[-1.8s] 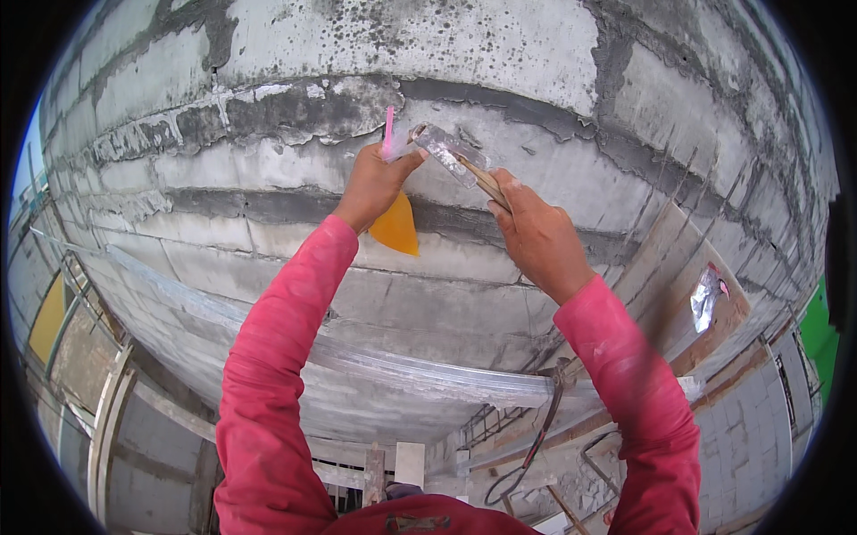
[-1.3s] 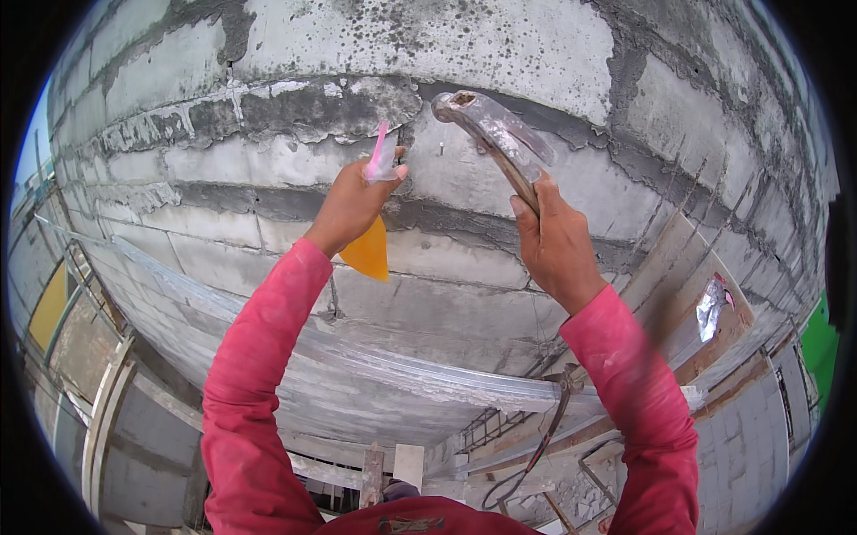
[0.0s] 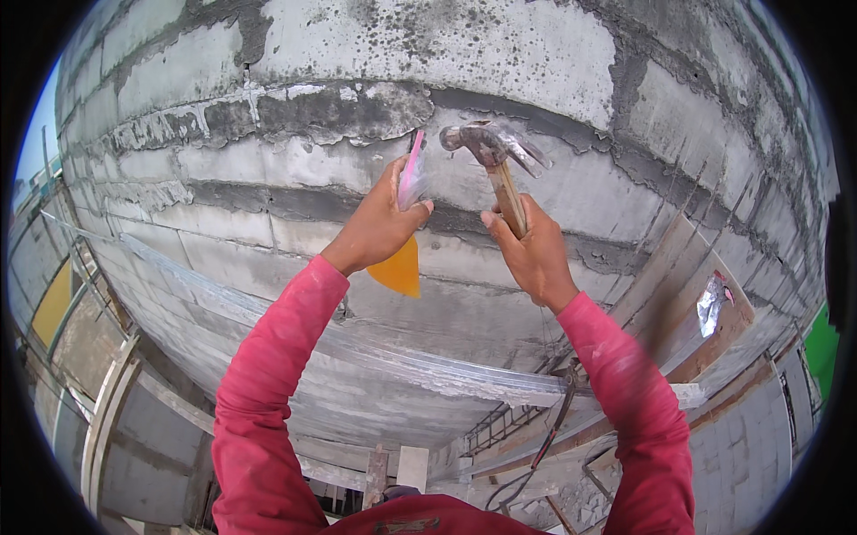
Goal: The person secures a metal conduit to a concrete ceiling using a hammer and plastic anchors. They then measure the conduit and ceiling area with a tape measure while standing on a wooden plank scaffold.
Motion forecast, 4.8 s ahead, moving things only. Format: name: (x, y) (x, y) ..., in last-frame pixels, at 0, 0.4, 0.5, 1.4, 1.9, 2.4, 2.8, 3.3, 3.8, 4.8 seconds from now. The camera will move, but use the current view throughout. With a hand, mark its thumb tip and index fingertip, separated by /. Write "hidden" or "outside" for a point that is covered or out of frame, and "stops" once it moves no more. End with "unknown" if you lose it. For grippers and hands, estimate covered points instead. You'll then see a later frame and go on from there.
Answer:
claw hammer with wooden handle: (501, 185) (499, 180) (503, 176) (477, 130) (452, 129) (468, 144) (499, 167) (509, 157) (446, 505) outside
plastic bag of orange drink with pink straw: (399, 257) (443, 264) (443, 264) (451, 215) (450, 213) (449, 218) (444, 217) (435, 219) (428, 211) hidden
left hand: (430, 205)/(414, 159) (467, 219)/(460, 182) (466, 210)/(461, 184) (446, 150)/(443, 162) (445, 146)/(437, 154) (444, 163)/(435, 166) (448, 165)/(440, 169) (439, 163)/(434, 164) (410, 149)/(369, 126) (488, 447)/(483, 431)
right hand: (482, 225)/(497, 208) (464, 202)/(471, 213) (468, 198)/(476, 210) (462, 147)/(473, 146) (458, 150)/(467, 144) (467, 163)/(477, 152) (507, 192)/(516, 167) (516, 183)/(531, 167) unknown

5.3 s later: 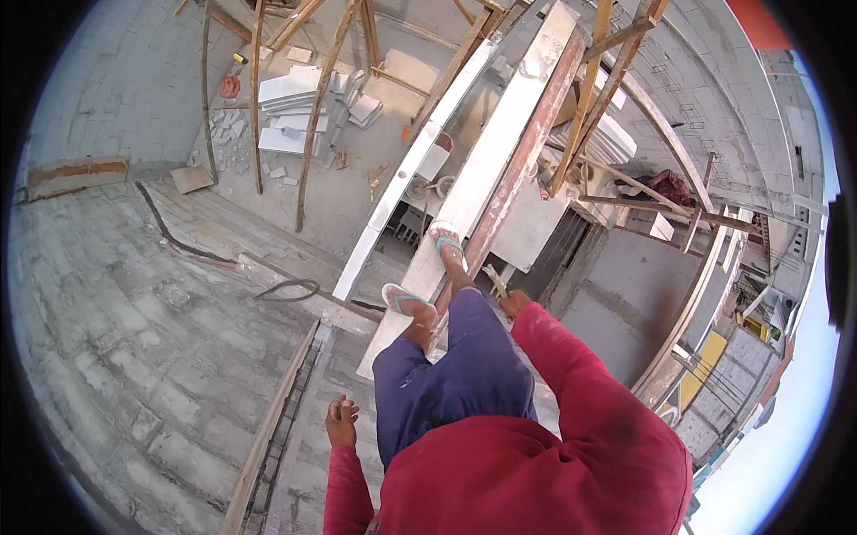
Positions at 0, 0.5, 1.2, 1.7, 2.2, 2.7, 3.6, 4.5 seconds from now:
claw hammer with wooden handle: (499, 285) (482, 188) stops
left hand: (347, 402)/(345, 396) (384, 375)/(368, 370) (388, 349)/(368, 332) (409, 339)/(388, 318) (412, 341)/(394, 328) (415, 342)/(398, 333) (418, 339)/(401, 331) (418, 336)/(401, 327)
right hand: (500, 300)/(504, 307) (476, 205)/(483, 202) (493, 202)/(509, 198) (519, 237)/(528, 233) (441, 332)/(456, 316) (449, 331)/(462, 314) (446, 324)/(461, 310) (441, 319)/(458, 309)

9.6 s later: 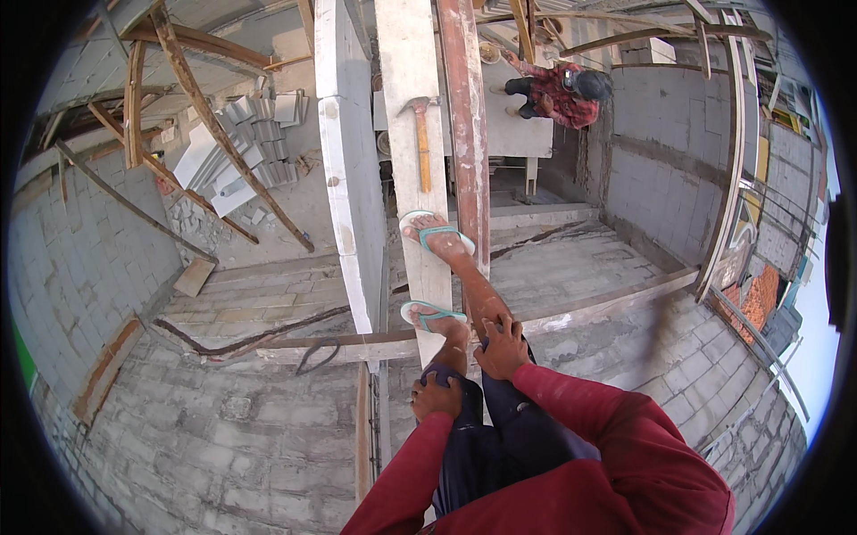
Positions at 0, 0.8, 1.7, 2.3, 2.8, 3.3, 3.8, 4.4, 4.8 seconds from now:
hand saw with orange and black handle: hidden hidden hidden hidden (525, 150) (525, 150) (555, 159) (443, 303) (374, 399)
left hand: (453, 380)/(432, 373) (451, 384)/(429, 376) (440, 381)/(421, 375) (422, 382)/(406, 374) (408, 377)/(396, 366) (402, 379)/(388, 368) (413, 378)/(399, 369) (407, 371)/(414, 355) (414, 428)/(411, 397)
right hand: (478, 352)/(486, 319) (473, 357)/(482, 325) (497, 207)/(509, 200) (504, 181)/(513, 184) (492, 173)/(516, 171) (495, 162)/(501, 166) (543, 161)/(550, 162) (480, 261)/(458, 247) (449, 324)/(398, 330)

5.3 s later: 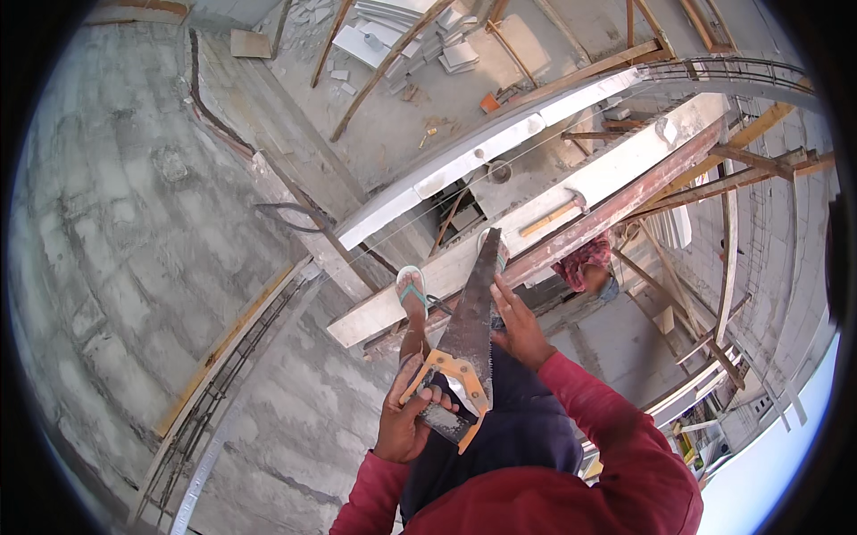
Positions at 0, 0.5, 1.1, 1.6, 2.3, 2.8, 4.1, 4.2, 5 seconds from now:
claw hammer with wooden handle: (553, 215) (553, 215) (553, 215) (553, 215) (553, 215) (553, 215) (368, 345) (358, 353) (369, 339)
hand saw with orange and black handle: (465, 345) (430, 348) (393, 350) (342, 377) (363, 337) stops
tape measure with wrist strap: (497, 321) (476, 357) (437, 379) (409, 376) (463, 330) hidden (390, 348) (396, 343) (423, 318)
left hand: (428, 393)/(424, 359) (440, 380)/(446, 368) (424, 386)/(425, 374) (364, 405)/(358, 392) (390, 360)/(373, 357) (392, 350)/(373, 350) (358, 329)/(364, 330) (355, 338)/(359, 342) (373, 343)/(368, 343)
right hand: (495, 332)/(491, 289) (474, 359)/(480, 330) (430, 397)/(422, 360) (394, 383)/(405, 361) (461, 309)/(464, 313) (574, 218)/(568, 229) (387, 357)/(383, 343) (393, 353)/(392, 336) (412, 321)/(422, 310)

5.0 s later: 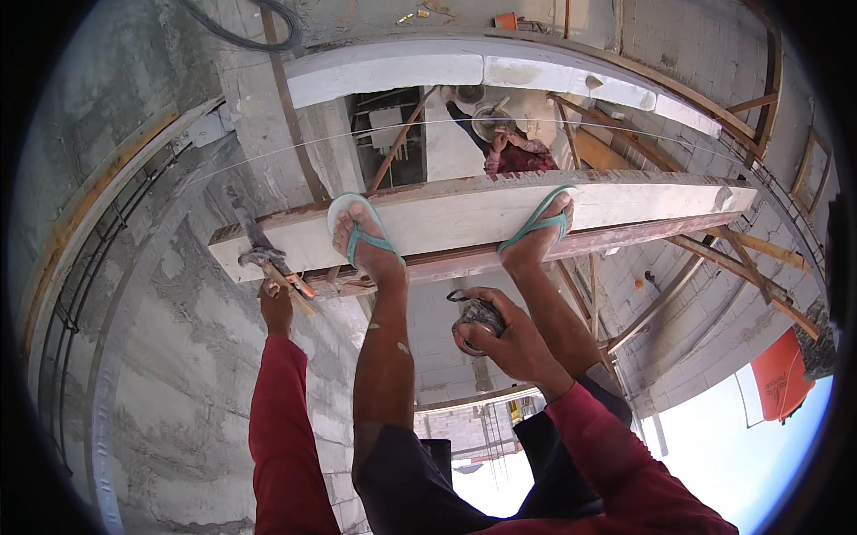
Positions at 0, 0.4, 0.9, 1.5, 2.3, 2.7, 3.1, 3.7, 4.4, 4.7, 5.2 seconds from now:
tape measure with wrist strap: (478, 325) (484, 308) (529, 280) (547, 453) (581, 381) (601, 351) (574, 334) (585, 345) (561, 382) (543, 390) (625, 385)
white bucket of mortar with trowel: hidden hidden hidden hidden (569, 237) (579, 244) (592, 256) (600, 332) (699, 266) (696, 247) (737, 270)
left hand: (283, 282)/(272, 278) (405, 269)/(399, 249) (513, 276)/(500, 261) (567, 419)/(538, 422) (610, 355)/(564, 340) (642, 320)/(575, 319) (600, 311)/(551, 300) (592, 342)/(574, 333) (577, 375)/(561, 355) (559, 385)/(542, 364) (640, 380)/(626, 358)
right hand: (459, 329)/(468, 301) (476, 308)/(481, 283) (564, 264)/(553, 246) (605, 264)/(599, 258) (560, 246)/(564, 254) (574, 251)/(575, 260) (589, 272)/(579, 268) (588, 343)/(577, 346) (677, 284)/(669, 286) (683, 266)/(675, 264) (681, 331)/(670, 306)

